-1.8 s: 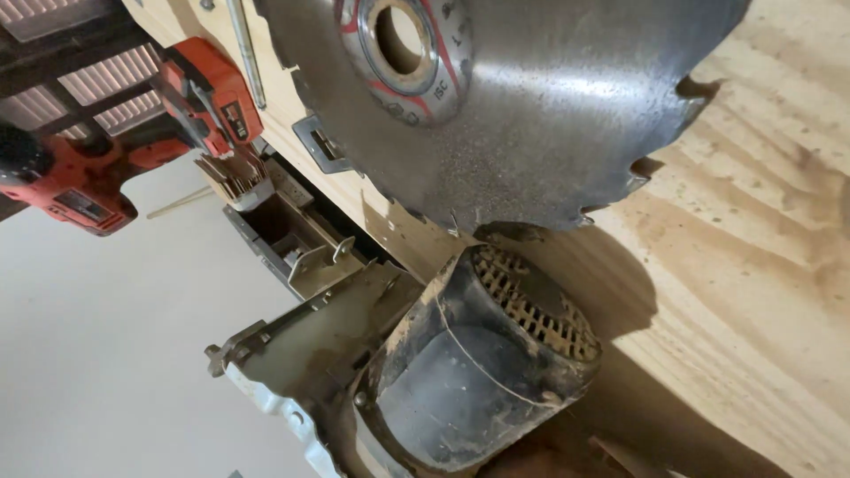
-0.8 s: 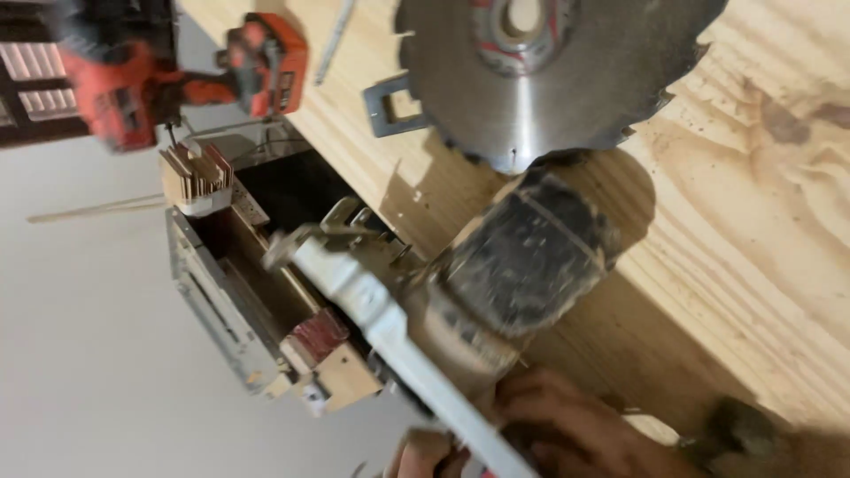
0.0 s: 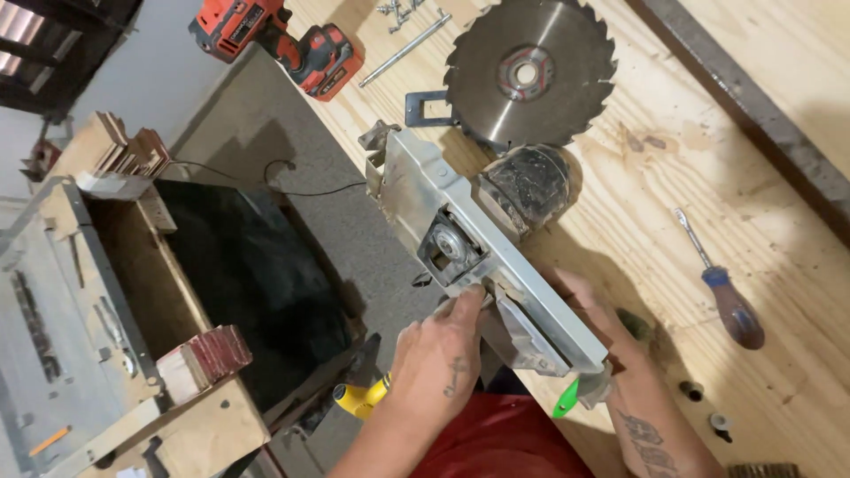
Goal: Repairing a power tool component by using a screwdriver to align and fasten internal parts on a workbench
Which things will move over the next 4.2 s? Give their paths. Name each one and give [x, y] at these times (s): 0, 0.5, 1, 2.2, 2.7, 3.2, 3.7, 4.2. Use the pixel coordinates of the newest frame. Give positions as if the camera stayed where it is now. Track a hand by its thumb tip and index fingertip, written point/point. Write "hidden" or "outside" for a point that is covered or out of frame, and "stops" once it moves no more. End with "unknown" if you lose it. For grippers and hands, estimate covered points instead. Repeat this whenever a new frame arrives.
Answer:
yellow T-handle socket driver: [364, 396] [364, 424] [387, 380] [418, 389] [407, 362] [398, 378] [389, 395] [330, 429]
left hand: [476, 318]/[481, 295] [451, 339]/[467, 318] [470, 335]/[477, 295] [490, 297]/[502, 322] [502, 307]/[485, 306] [470, 297]/[485, 330] [468, 431]/[489, 412] [300, 418]/[370, 386]
right hand: [537, 303]/[529, 272] [556, 304]/[515, 268] [540, 296]/[512, 276] [540, 288]/[523, 271] [538, 288]/[525, 265] [551, 298]/[514, 272] [441, 435]/[435, 408] [338, 437]/[341, 419]

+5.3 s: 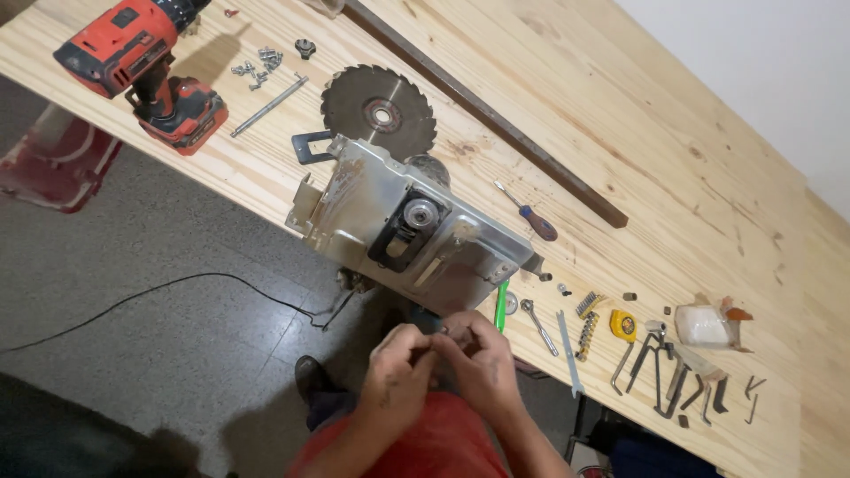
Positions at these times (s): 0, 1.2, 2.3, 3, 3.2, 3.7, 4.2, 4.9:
yellow T-handle socket driver: hidden [424, 320] [439, 322] [444, 320] [439, 319] [442, 322] [426, 330] [429, 328]
left hand: [434, 347]/[430, 358] [449, 374]/[456, 335] [444, 347]/[437, 321] [440, 355]/[461, 334] [439, 362]/[395, 326] [438, 346]/[468, 333] [397, 329]/[366, 307] [375, 350]/[403, 385]
right hand: [436, 335]/[446, 336] [450, 264]/[430, 275] [445, 283]/[436, 282] [446, 277]/[447, 284] [455, 283]/[434, 278] [436, 286]/[435, 290] [433, 297]/[429, 296] [439, 298]/[433, 291]

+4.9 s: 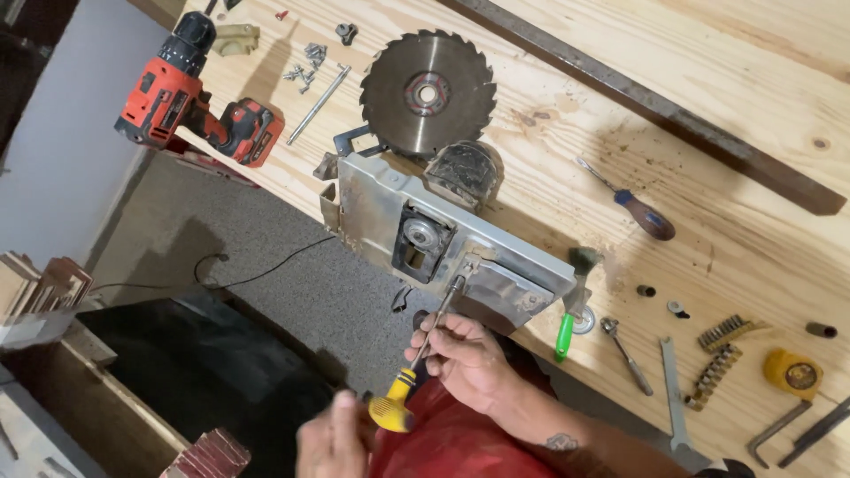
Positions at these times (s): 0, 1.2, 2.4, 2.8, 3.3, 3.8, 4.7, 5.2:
yellow T-handle socket driver: [409, 373] [416, 380] [420, 403] [464, 425] [499, 404] [485, 392] [516, 390] [543, 352]
left hand: [346, 392]/[380, 426] [379, 355]/[374, 336] [456, 278]/[468, 289] [459, 285]/[458, 292] [446, 281]/[447, 283] [435, 282]/[439, 283] [473, 271]/[461, 290] [465, 262]/[469, 291]
right hand: [429, 339]/[426, 329] [428, 333]/[432, 332] [456, 298]/[439, 305] [517, 324]/[489, 345] [552, 327]/[528, 334] [549, 332]/[524, 332] [542, 349]/[506, 359] [545, 344]/[524, 349]

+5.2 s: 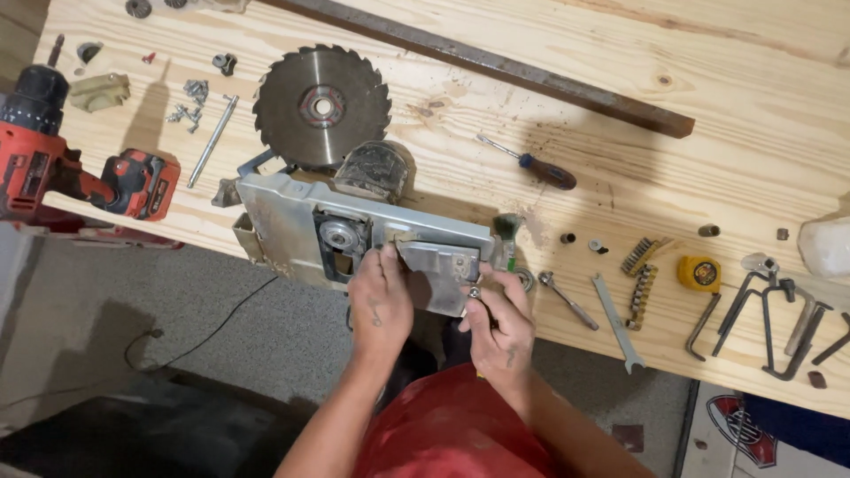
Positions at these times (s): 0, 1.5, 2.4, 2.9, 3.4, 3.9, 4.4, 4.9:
yellow T-handle socket driver: [474, 312] hidden [765, 213] [776, 217] [763, 204] [736, 203] stops
cast metal bracket: [438, 274] [457, 341] [640, 167] [631, 172] stops
left hand: [386, 250]/[398, 278] [392, 356]/[397, 376] [598, 192]/[597, 177] [615, 196]/[612, 197] [621, 197]/[615, 190] [604, 216]/[618, 187] [443, 304]/[422, 297] [406, 288]/[388, 249]
right hand: [473, 303]/[460, 316] [475, 438]/[479, 405] [671, 192]/[668, 180] [698, 199]/[690, 189] [690, 158]/[697, 153] [698, 169]/[697, 154] [547, 255]/[508, 214] [425, 217]/[419, 209]

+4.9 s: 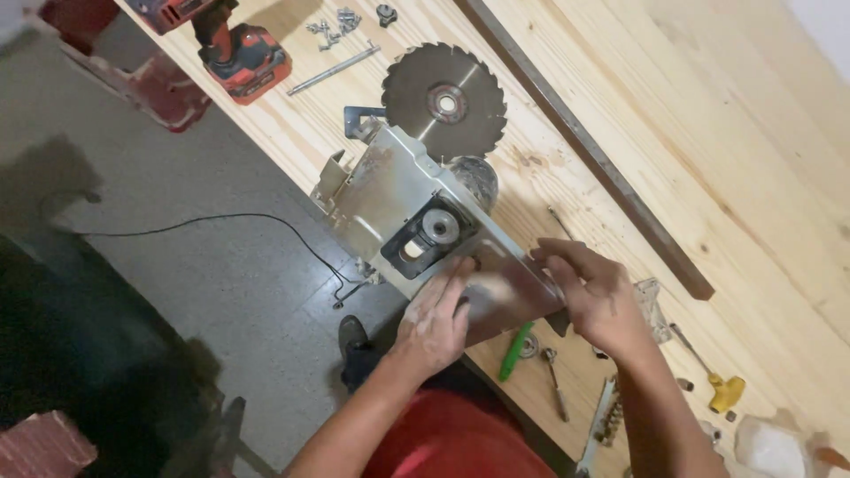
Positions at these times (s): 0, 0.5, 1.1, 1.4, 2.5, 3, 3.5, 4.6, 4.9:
green-handled brush: [518, 345] [519, 338] [593, 418] [565, 320] [528, 318] [478, 311] [523, 275] [433, 345] [611, 270]
left hand: [466, 304]/[471, 262] [360, 351]/[347, 323] [348, 371]/[353, 346] [350, 387]/[357, 353] [346, 395]/[352, 373] [344, 399]/[353, 373] [345, 382]/[349, 364] [349, 385]/[355, 364] [384, 363]/[390, 347]
right hand: [555, 258]/[536, 247] [508, 392]/[495, 361] outside/[606, 477] [562, 328]/[608, 338] [513, 322]/[522, 346] [479, 301]/[474, 321] [528, 270]/[535, 303] [423, 352]/[419, 349] [545, 271]/[550, 272]

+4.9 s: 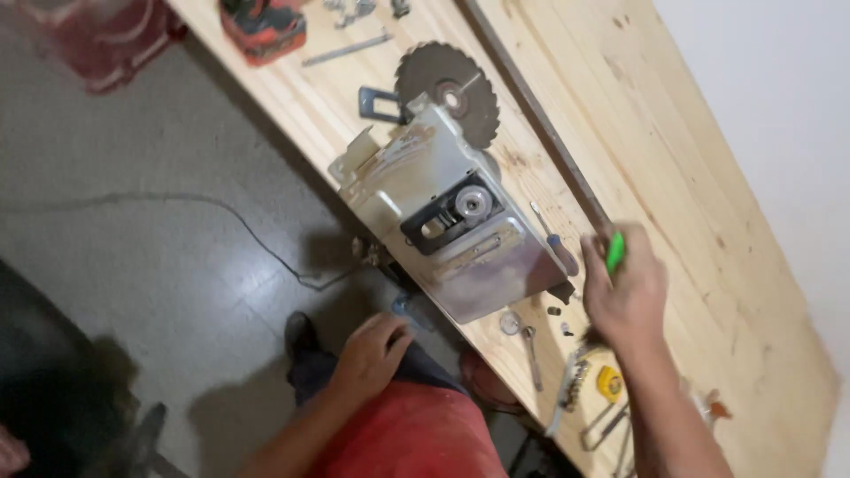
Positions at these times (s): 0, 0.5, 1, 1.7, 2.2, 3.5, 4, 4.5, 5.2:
saw motor assembly with metal base plate: [452, 212] [449, 207] [449, 206] [459, 212] [472, 207] [463, 161] [463, 156] [479, 167] [457, 201]
green-handled brush: [615, 250] [540, 225] [534, 225] [548, 222] [523, 239] [510, 216] [504, 216] [524, 209] [555, 300]
left hand: [411, 335]/[412, 322] [472, 271]/[472, 246] [479, 274]/[479, 249] [488, 264]/[484, 241] [539, 212]/[558, 176] unknown
right hand: [582, 243]/[588, 244] [504, 243]/[524, 237] [502, 242]/[523, 236] [526, 240]/[526, 239] [512, 252]/[499, 243] [506, 201]/[497, 215] [502, 202]/[487, 206] [524, 197]/[514, 205] [526, 281]/[530, 275]

